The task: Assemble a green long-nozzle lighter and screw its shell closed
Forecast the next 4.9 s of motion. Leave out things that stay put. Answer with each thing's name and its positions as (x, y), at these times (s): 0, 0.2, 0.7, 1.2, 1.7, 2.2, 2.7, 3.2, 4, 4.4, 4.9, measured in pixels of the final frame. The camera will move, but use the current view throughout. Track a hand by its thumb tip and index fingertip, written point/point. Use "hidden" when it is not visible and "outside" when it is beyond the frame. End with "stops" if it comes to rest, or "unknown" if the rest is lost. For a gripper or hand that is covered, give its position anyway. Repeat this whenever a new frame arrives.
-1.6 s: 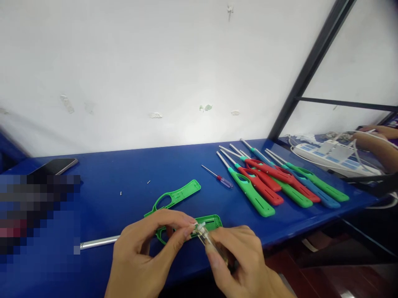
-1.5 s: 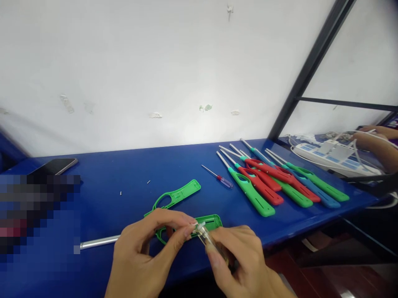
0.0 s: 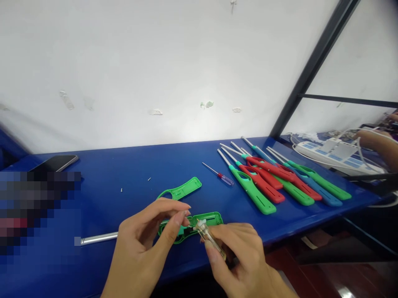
clear lighter fuel tank: (213, 242) (213, 242) (213, 241) (211, 240) (211, 241) (212, 240) (212, 241) (213, 244) (215, 247) (225, 223) (225, 219)
left hand: (185, 211)/(192, 216) (183, 211)/(193, 216) (185, 211)/(196, 206) (182, 220)/(181, 224) (179, 234)/(191, 245) (183, 226)/(195, 224) (181, 225)/(194, 229) (175, 224)/(167, 263) (175, 230)/(182, 265) (164, 219)/(178, 218) (171, 218)/(182, 224)
right hand: (212, 240)/(210, 256) (211, 241)/(210, 257) (212, 240)/(209, 255) (212, 238)/(207, 252) (210, 238)/(217, 263) (211, 239)/(225, 265) (211, 239)/(225, 263) (206, 247)/(230, 262) (204, 250)/(228, 266) (223, 214)/(246, 246) (223, 212)/(243, 239)

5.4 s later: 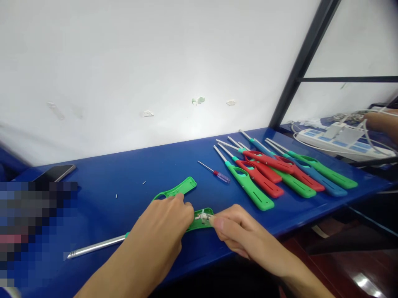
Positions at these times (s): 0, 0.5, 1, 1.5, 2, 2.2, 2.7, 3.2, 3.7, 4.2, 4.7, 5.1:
green long-nozzle lighter body: (163, 229) (160, 231) (158, 231) (158, 238) (159, 238) (158, 238) (160, 239) (160, 241) (160, 245) (162, 245) (163, 251) (164, 249)
clear lighter fuel tank: (213, 220) (216, 217) (219, 199) (203, 212) (197, 219) (197, 219) (197, 219) (196, 222) (195, 225) (197, 223) (198, 227) (199, 223)
left hand: (170, 219)/(181, 227) (166, 217)/(178, 230) (168, 212)/(175, 220) (169, 217)/(180, 214) (169, 219)/(180, 221) (169, 220)/(181, 221) (169, 220)/(181, 222) (168, 223)/(164, 239) (169, 224)/(169, 238) (174, 226)/(182, 230) (169, 232)/(182, 237) (173, 229)/(183, 229)
right hand: (207, 213)/(232, 244) (211, 208)/(232, 242) (211, 198)/(199, 194) (199, 214)/(190, 214) (195, 218)/(187, 220) (194, 218)/(186, 220) (194, 220)/(185, 220) (192, 222)/(182, 223) (191, 227)/(180, 226) (198, 221)/(186, 222) (201, 226)/(184, 224) (201, 220)/(189, 221)

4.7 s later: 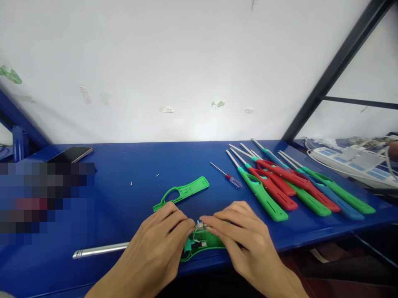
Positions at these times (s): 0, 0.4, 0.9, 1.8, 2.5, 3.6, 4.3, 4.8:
green long-nozzle lighter body: (176, 244) (179, 242) (178, 237) (179, 236) (182, 237) (182, 231) stops
left hand: (183, 226)/(195, 233) (190, 223)/(199, 225) (195, 240)/(194, 224) (193, 238)/(195, 226) (193, 241)/(201, 228) (190, 240)/(203, 230) stops
right hand: (215, 226)/(200, 221) (216, 219)/(205, 219) (217, 216)/(207, 222) (217, 226)/(204, 224) (228, 225)/(202, 223) (219, 216)/(208, 217) (215, 216)/(210, 215) (221, 216)/(213, 218)

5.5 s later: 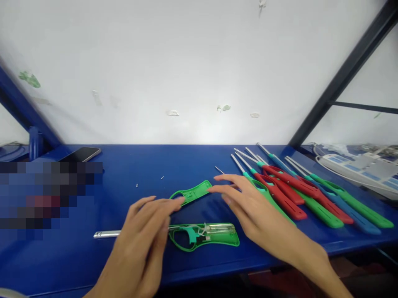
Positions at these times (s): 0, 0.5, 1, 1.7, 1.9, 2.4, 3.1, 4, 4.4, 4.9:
green lighter shell cover: (190, 195) (193, 194) (200, 190) (210, 194) (211, 195) (213, 214) (205, 231) (204, 231) (203, 232) (205, 237)
left hand: (165, 221)/(184, 201) (153, 206)/(165, 191) (156, 213)/(163, 205) (155, 231)/(167, 217) (153, 231)/(168, 219) (164, 229)/(169, 200) (165, 230)/(177, 223) (165, 231)/(177, 223) (162, 228)/(174, 231) (152, 231)/(178, 220)
right hand: (226, 200)/(209, 191) (214, 197)/(211, 203) (228, 193)/(225, 200) (221, 200)/(220, 191) (222, 200)/(221, 191) (230, 218)/(224, 206) (224, 235)/(217, 220) (225, 232)/(214, 220) (224, 233)/(212, 221) (220, 240)/(212, 219)

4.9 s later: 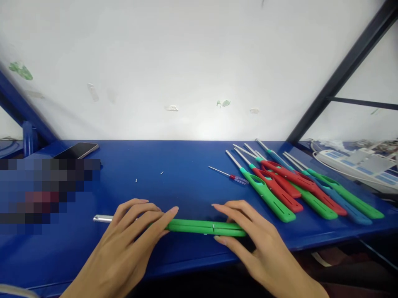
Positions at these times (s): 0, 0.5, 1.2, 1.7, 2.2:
green long-nozzle lighter body: (183, 226) (178, 236) (179, 237) (177, 241) (205, 193)
green lighter shell cover: (205, 229) (200, 239) (199, 240) (195, 249) (219, 214)
left hand: (153, 224)/(178, 213) (169, 236)/(181, 231) (162, 232)/(183, 230) (159, 232)/(178, 234) (142, 232)/(161, 225)
right hand: (220, 232)/(212, 212) (217, 238)/(201, 228) (212, 240)/(200, 229) (211, 243)/(195, 234) (219, 229)/(209, 195)

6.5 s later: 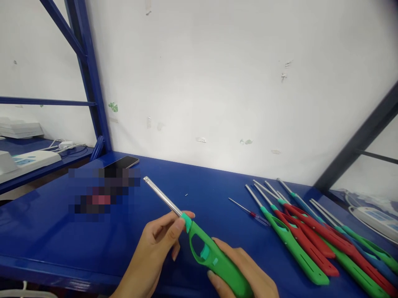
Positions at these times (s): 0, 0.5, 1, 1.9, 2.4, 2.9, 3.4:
green long-nozzle lighter body: (198, 239) (196, 243) (192, 239) (188, 234) (222, 229) (199, 228) (199, 228)
green lighter shell cover: (216, 259) (214, 264) (209, 260) (207, 251) (238, 240) hidden hidden
left hand: (186, 216)/(192, 219) (187, 219)/(196, 228) (187, 223)/(194, 218) (195, 228)/(193, 231) (199, 243)/(204, 244) (204, 256)/(212, 265) (199, 258)/(212, 273)

